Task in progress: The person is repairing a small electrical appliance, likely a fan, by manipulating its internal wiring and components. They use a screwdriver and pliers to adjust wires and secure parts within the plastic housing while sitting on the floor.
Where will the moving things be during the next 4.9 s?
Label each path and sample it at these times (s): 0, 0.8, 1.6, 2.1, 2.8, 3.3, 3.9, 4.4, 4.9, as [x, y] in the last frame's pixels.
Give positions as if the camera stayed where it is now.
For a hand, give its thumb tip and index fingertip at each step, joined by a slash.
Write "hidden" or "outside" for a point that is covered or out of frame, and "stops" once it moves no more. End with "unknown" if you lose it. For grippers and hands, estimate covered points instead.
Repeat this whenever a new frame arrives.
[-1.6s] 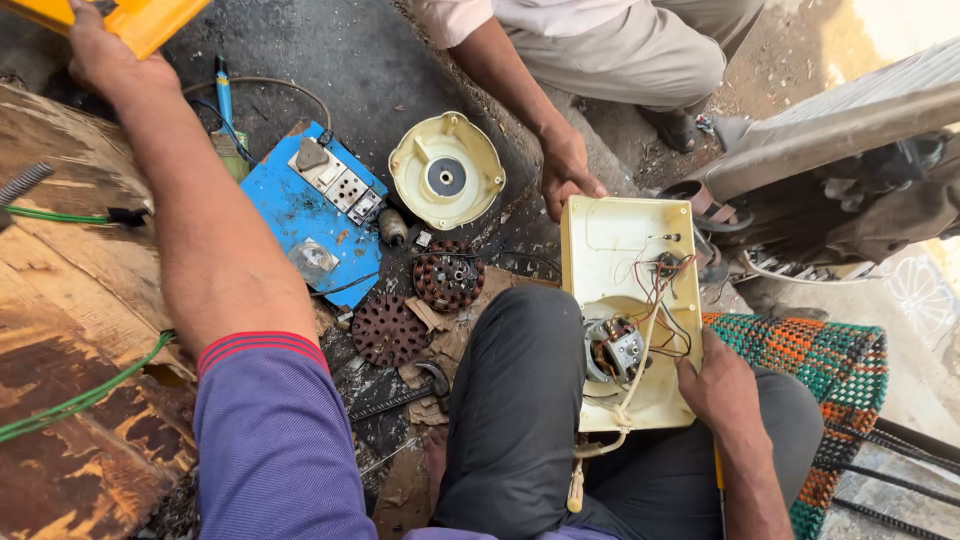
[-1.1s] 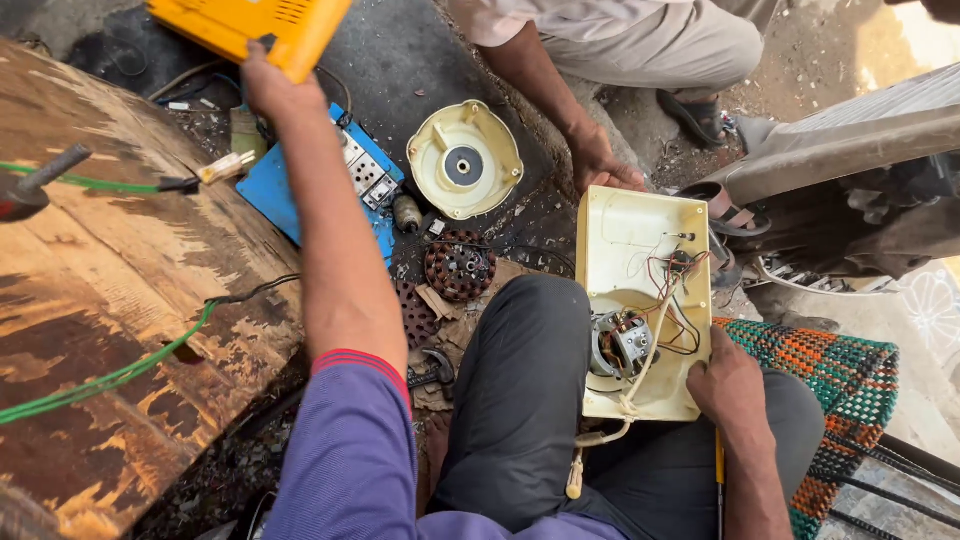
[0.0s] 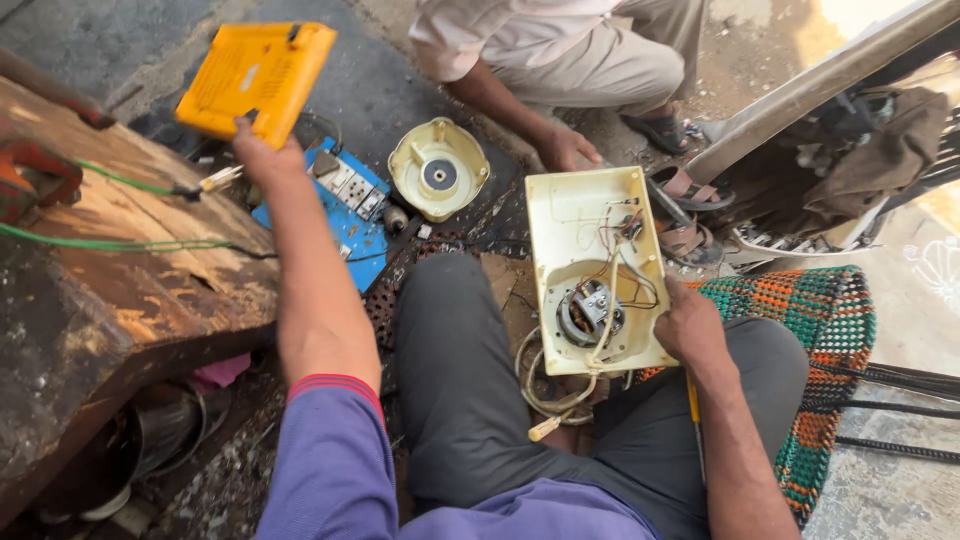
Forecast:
yellow vented base cover: [257, 79] [223, 55] [158, 85] [238, 109] [238, 109] hidden hidden hidden hidden
cream appliance housing with motor and cord: [598, 272] [603, 268] [600, 262] [594, 259] [625, 253] [629, 258] stops
green and yellow screwdriver: [691, 397] [692, 389] [684, 393] [684, 394] [738, 355] [614, 330] [635, 339] [627, 340] [613, 336]
left hand: [226, 109]/[242, 91] [224, 85]/[176, 86] [195, 97]/[152, 69] [383, 90]/[341, 46] [560, 296]/[546, 243] [569, 295]/[559, 241] [575, 289]/[561, 239] [576, 287]/[564, 239] [583, 279]/[563, 242]
right hand: [669, 312]/[664, 278] [669, 311]/[672, 273] [666, 311]/[673, 274] [669, 311]/[669, 275] [782, 293]/[792, 267] [608, 331]/[614, 310] [632, 349]/[655, 333] [622, 352]/[631, 328] [609, 334]/[606, 347]

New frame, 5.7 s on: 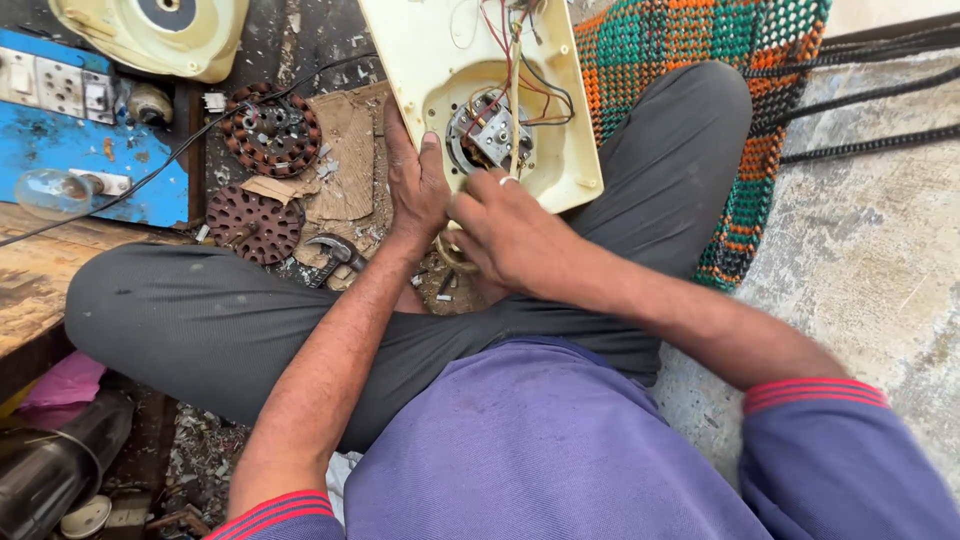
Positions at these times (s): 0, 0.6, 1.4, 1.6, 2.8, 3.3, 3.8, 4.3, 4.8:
cream appliance housing with motor and cord: [482, 75] [485, 95] [490, 91] [486, 91] [448, 108] [445, 103] [445, 104] [443, 112] [453, 108]
green and yellow screwdriver: [472, 221] [471, 226] [474, 183] [466, 177] [449, 213] [449, 208] [451, 212] [463, 209] [474, 205]
left hand: [430, 141]/[388, 96] [433, 134]/[393, 87] [446, 83]/[421, 63] [403, 107]/[430, 107] [431, 190]/[444, 188] [432, 200]/[442, 189] [431, 200]/[441, 186] [430, 193]/[439, 186] [432, 185]/[436, 192]
right hand: [455, 238]/[468, 220] [468, 182]/[463, 223] [477, 181]/[498, 170] [484, 187]/[499, 176] [465, 230]/[473, 225] [472, 230]/[479, 230] [477, 239]/[480, 236] [470, 216]/[477, 222] [497, 196]/[496, 200]

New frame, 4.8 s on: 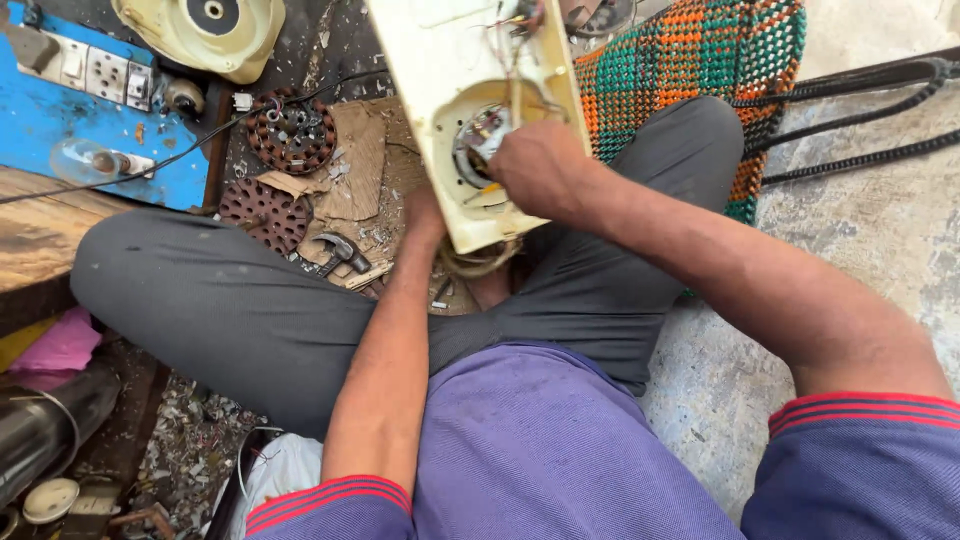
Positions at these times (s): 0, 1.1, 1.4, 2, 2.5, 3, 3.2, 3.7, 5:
cream appliance housing with motor and cord: [480, 99] [492, 80] [491, 75] [493, 80] [492, 83] [489, 105] stops
green and yellow screwdriver: [499, 185] [530, 157] [537, 156] [539, 158] [537, 155] [535, 149] [540, 153] stops
red-handled pliers: hidden hidden hidden hidden hidden hidden [394, 262] [425, 156] [415, 197]
left hand: [449, 177]/[450, 186] [563, 215]/[570, 216] [589, 181]/[596, 177] [562, 189]/[565, 181] [555, 199]/[556, 189] [489, 283]/[471, 286] [381, 280]/[366, 284] [436, 242]/[394, 244] [404, 223]/[399, 208]
right hand: [522, 176]/[519, 181] [542, 157]/[554, 147] [549, 161]/[561, 147] [555, 160]/[553, 146] [551, 156]/[548, 142] [548, 154]/[556, 144] [553, 158]/[550, 143] stops

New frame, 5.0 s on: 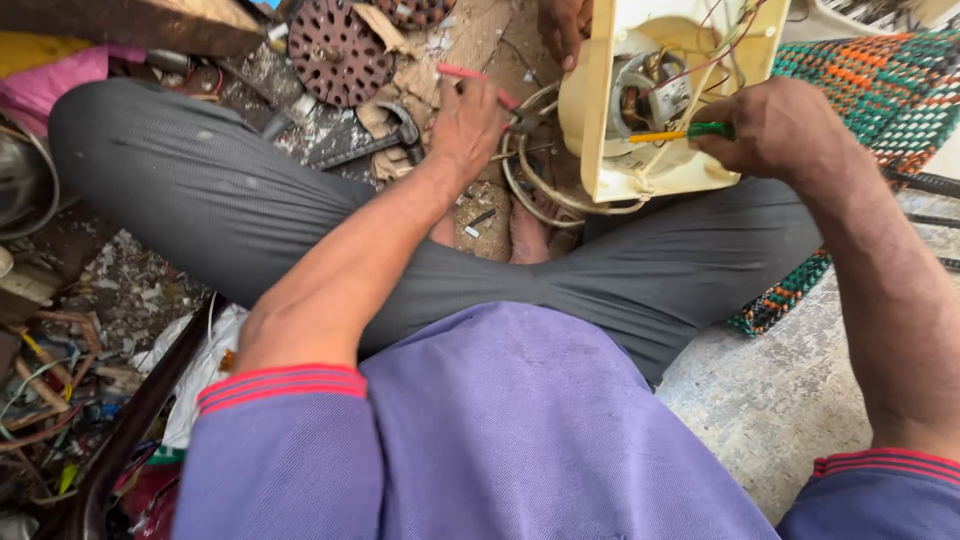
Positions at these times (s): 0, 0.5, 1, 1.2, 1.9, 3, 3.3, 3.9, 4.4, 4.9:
red-handled pliers: [510, 108] [518, 120] [508, 118] [496, 127] [505, 127] [529, 113] [534, 118] [516, 133] [519, 118] [522, 121]
left hand: [486, 130]/[486, 112] [496, 139]/[497, 117] [490, 129]/[491, 113] [483, 138]/[473, 129] [479, 144]/[479, 120] [500, 137]/[520, 107] [508, 136]/[520, 116] [493, 161]/[496, 140] [483, 144]/[501, 117] [499, 144]/[511, 112]
right hand: [698, 145]/[702, 121] [700, 146]/[702, 122] [698, 151]/[700, 129] [703, 153]/[704, 130] [704, 153]/[703, 130] [706, 158]/[713, 130] [707, 158]/[712, 131] [697, 150]/[709, 122] [692, 146]/[707, 120] [541, 240]/[536, 226]

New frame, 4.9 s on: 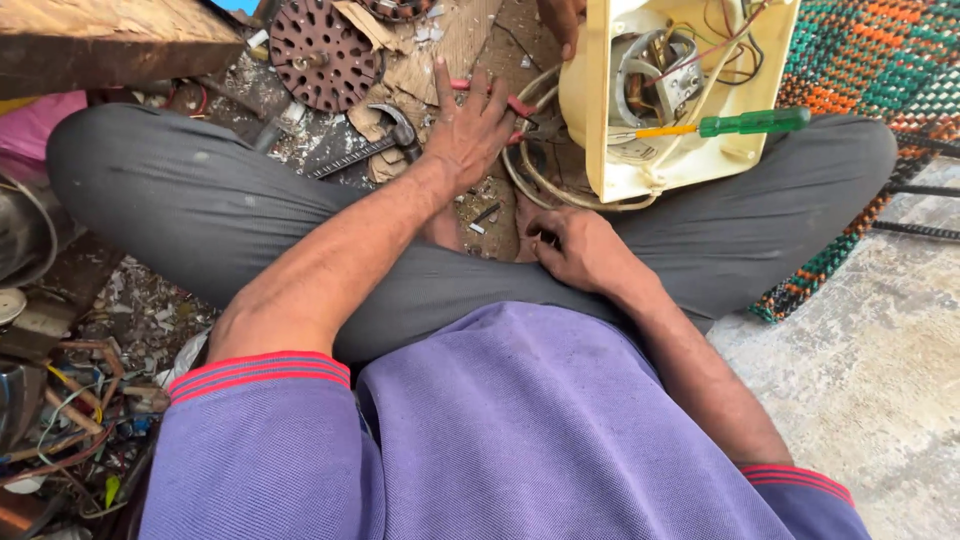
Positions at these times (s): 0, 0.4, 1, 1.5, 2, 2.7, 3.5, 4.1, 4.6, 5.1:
cream appliance housing with motor and cord: [689, 54] [689, 54] [689, 54] [689, 54] [671, 40] [684, 41] [685, 32] [664, 15] outside outside
green and yellow screwdriver: [701, 127] [701, 127] [701, 127] [701, 127] [701, 127] [701, 127] [701, 127] [701, 127] [695, 124] [650, 153]
red-handled pliers: [519, 118] [524, 139] [504, 156] [507, 143] [497, 143] [516, 153] [518, 173] [524, 173] [521, 169] [519, 163]
left hand: [496, 143]/[507, 109] [502, 147]/[510, 125] [502, 165]/[483, 178] [490, 157]/[468, 156] [471, 164]/[482, 167] [490, 169]/[503, 171] [532, 183]/[525, 208] [516, 205]/[521, 201] [517, 203]/[521, 200] [518, 197]/[520, 193]
right hand: [538, 247]/[533, 231] [554, 259]/[548, 230] [497, 177]/[484, 165] [494, 173]/[489, 158] [579, 139]/[564, 137] [567, 140]/[561, 130] [574, 134]/[550, 125] [555, 148]/[532, 141] [763, 145]/[826, 96] [723, 183]/[741, 174]

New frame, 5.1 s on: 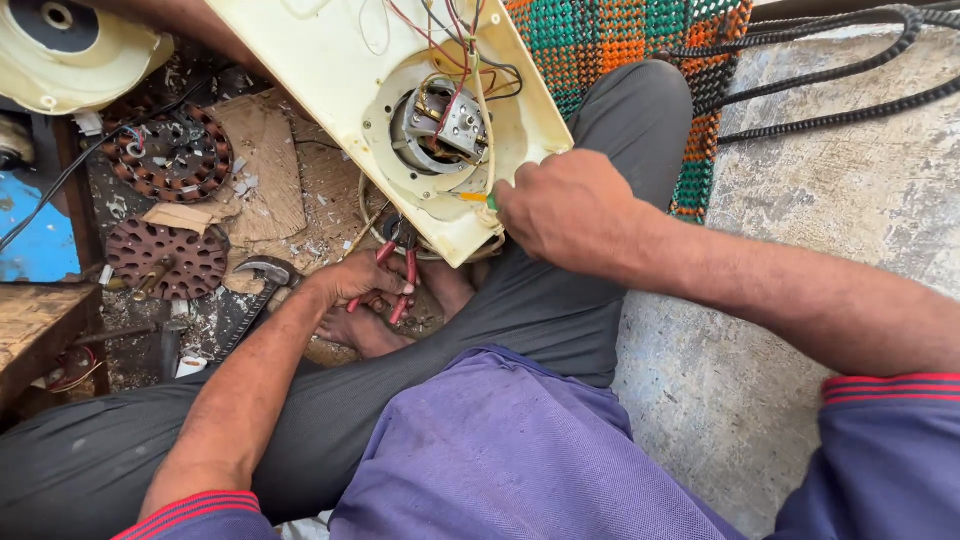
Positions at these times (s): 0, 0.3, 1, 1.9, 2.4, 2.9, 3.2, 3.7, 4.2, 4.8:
green and yellow screwdriver: [490, 199] [488, 202] [486, 215] [476, 206] [475, 201] [473, 197] [481, 204] [452, 217] [448, 204] [465, 187]
red-handled pliers: [396, 261] [396, 260] [395, 259] [398, 259] [399, 258] [399, 259] [401, 261] [411, 263] [376, 250] [281, 246]
left hand: [409, 289]/[413, 282] [408, 289]/[414, 282] [408, 291]/[413, 284] [407, 293]/[412, 285] [406, 292]/[416, 285] [407, 293]/[417, 285] [408, 292]/[418, 284] [421, 284]/[421, 280] [374, 267]/[372, 258] [345, 161]/[358, 160]
right hand: [514, 222]/[526, 205] [521, 232]/[503, 191] [513, 241]/[500, 203] [498, 245]/[504, 227] [490, 227]/[499, 215] [486, 221]/[492, 207] [453, 221]/[465, 201] [444, 215]/[472, 237] [446, 217]/[483, 229] [465, 182]/[487, 213]

